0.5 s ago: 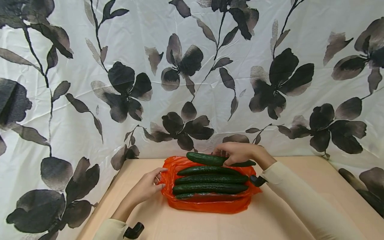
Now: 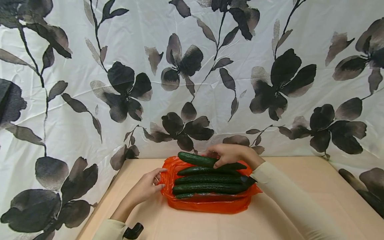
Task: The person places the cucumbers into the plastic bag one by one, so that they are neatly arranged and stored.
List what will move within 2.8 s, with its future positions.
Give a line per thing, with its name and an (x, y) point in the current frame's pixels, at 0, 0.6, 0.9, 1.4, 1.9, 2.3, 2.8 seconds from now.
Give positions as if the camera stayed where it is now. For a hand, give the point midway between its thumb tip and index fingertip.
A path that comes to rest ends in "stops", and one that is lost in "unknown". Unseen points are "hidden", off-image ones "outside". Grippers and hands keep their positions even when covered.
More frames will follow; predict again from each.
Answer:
dark green cucumber: (211, 162) (209, 167) (209, 169) stops
right hand: (208, 164) (205, 167) (205, 170) (205, 173) (206, 172) (209, 171) (219, 168)

